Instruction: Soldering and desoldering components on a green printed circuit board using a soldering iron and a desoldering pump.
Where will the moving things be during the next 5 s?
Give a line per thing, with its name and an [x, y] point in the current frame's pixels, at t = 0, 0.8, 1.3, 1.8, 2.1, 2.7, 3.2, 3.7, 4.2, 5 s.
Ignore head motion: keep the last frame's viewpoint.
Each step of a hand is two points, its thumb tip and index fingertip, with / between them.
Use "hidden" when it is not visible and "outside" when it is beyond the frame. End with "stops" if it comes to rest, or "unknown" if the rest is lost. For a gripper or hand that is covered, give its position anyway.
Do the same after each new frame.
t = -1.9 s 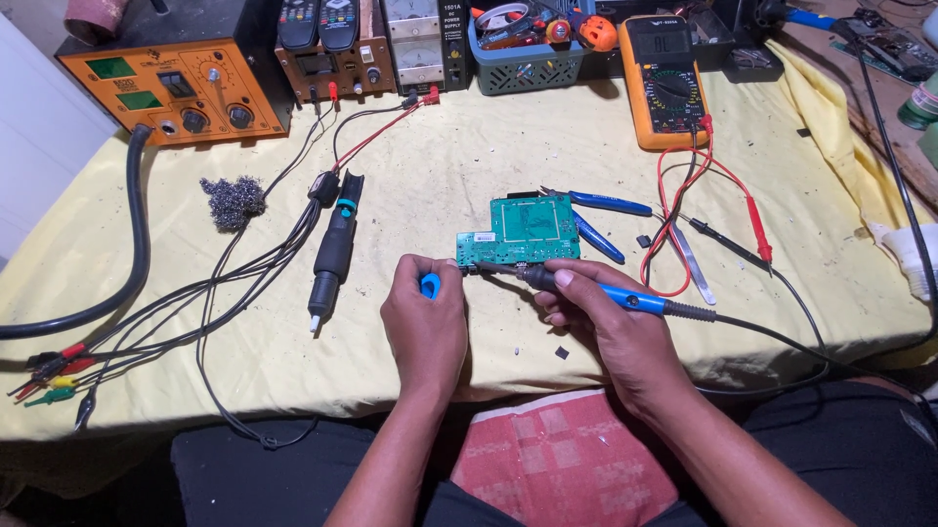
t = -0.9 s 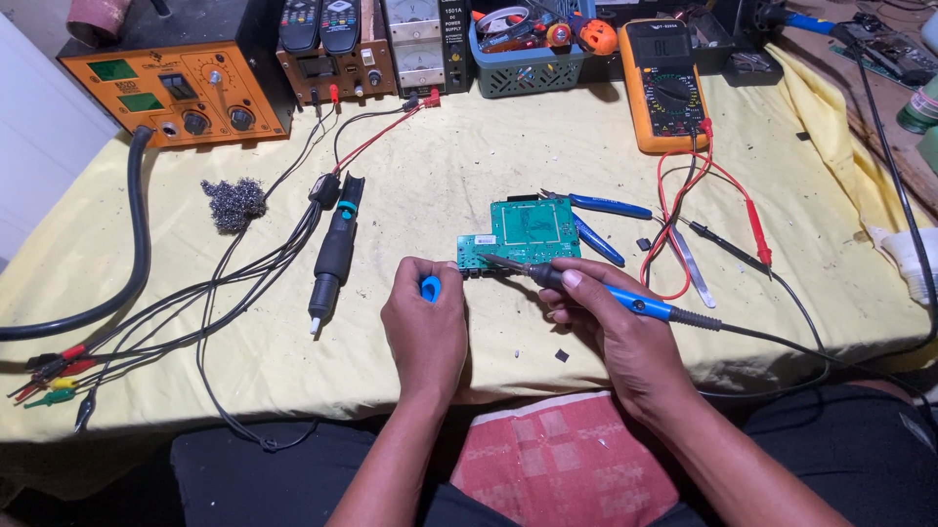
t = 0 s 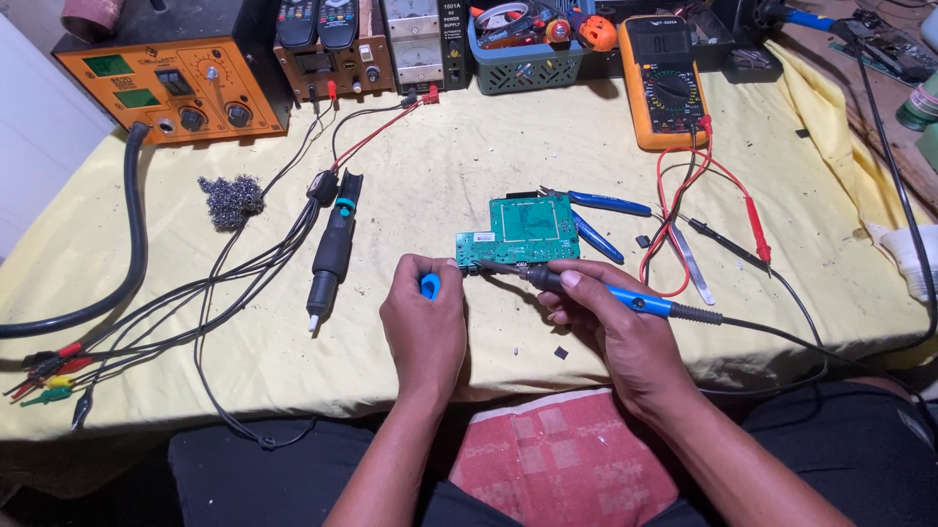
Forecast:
blue soldering iron: [598, 291] [592, 291] [596, 291] [595, 291] [596, 291] [600, 283] [609, 213] [606, 251] [602, 248] [582, 233]
blue solder wire spool: [429, 285] [430, 286] [431, 287] [430, 285] [430, 286] [428, 288] [422, 285] [403, 275] [408, 258] [416, 260]
left hand: [444, 269]/[447, 280] [443, 270]/[448, 283] [443, 272]/[448, 281] [444, 270]/[448, 282] [445, 270]/[449, 282] [443, 269]/[448, 281] [451, 266]/[456, 273] [437, 256]/[439, 265] [437, 242]/[438, 248] [436, 247]/[441, 253]
right hand: [561, 277]/[549, 262] [554, 276]/[544, 262] [563, 276]/[550, 263] [558, 276]/[547, 262] [561, 274]/[548, 262] [570, 266]/[554, 254] [572, 195]/[572, 169] [572, 232]/[571, 202] [566, 227]/[553, 205] [547, 226]/[531, 220]

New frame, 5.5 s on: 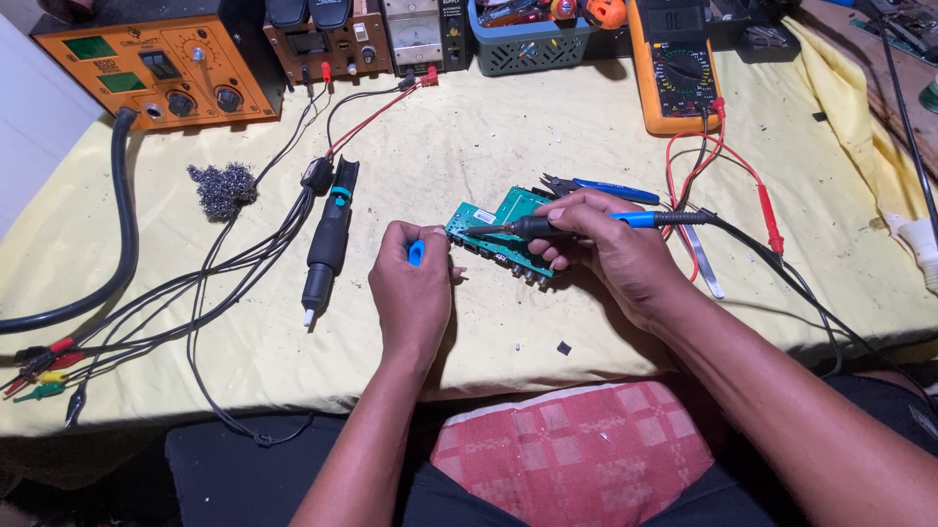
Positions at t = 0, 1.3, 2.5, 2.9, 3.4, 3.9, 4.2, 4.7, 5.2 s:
blue soldering iron: [586, 222] [593, 231] [572, 271] [574, 273] [582, 264] [588, 242] [589, 240] [590, 248] [587, 252]
right hand: [550, 214]/[533, 212] [559, 217]/[541, 213] [538, 257]/[522, 243] [538, 257]/[521, 243] [542, 251]/[529, 236] [545, 231]/[527, 222] [549, 227]/[532, 222] [547, 234]/[531, 226] [543, 238]/[529, 229]

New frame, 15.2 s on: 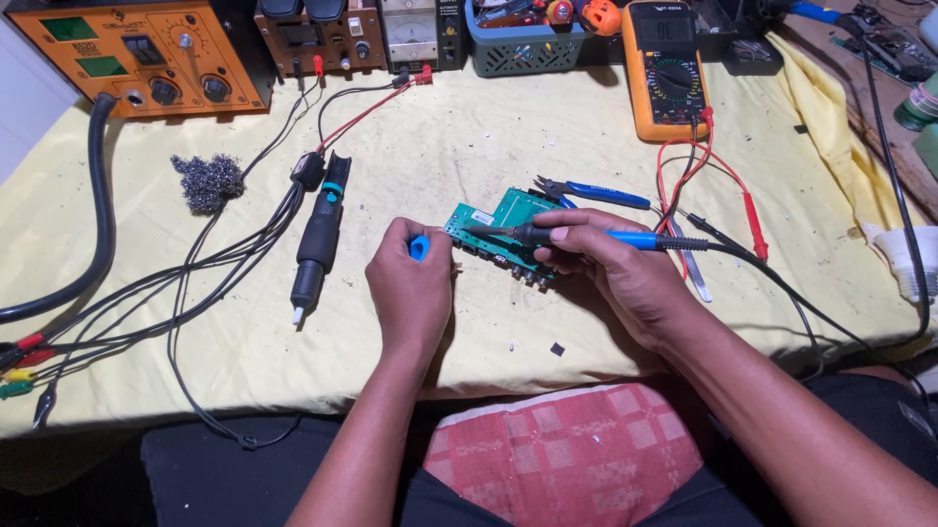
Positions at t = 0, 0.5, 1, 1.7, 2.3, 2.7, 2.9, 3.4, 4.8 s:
blue soldering iron: [586, 237] [586, 240] [584, 243] [584, 240] [586, 243] [585, 243] [587, 242] [588, 241] [630, 229]
blue solder wire spool: [419, 247] [420, 248] [420, 248] [420, 248] [420, 248] [419, 248] [420, 247] [421, 248] [411, 288]
left hand: [432, 237]/[440, 245] [432, 239]/[440, 247] [430, 239]/[439, 246] [432, 238]/[439, 247] [434, 238]/[441, 247] [433, 239]/[441, 246] [432, 240]/[440, 245] [433, 239]/[441, 245] [442, 269]/[449, 282]
right hand: [551, 236]/[534, 212] [550, 237]/[532, 215] [548, 241]/[531, 216] [548, 239]/[531, 216] [547, 240]/[531, 217] [548, 240]/[532, 215] [550, 238]/[533, 214] [552, 235]/[535, 214] [599, 202]/[598, 174]

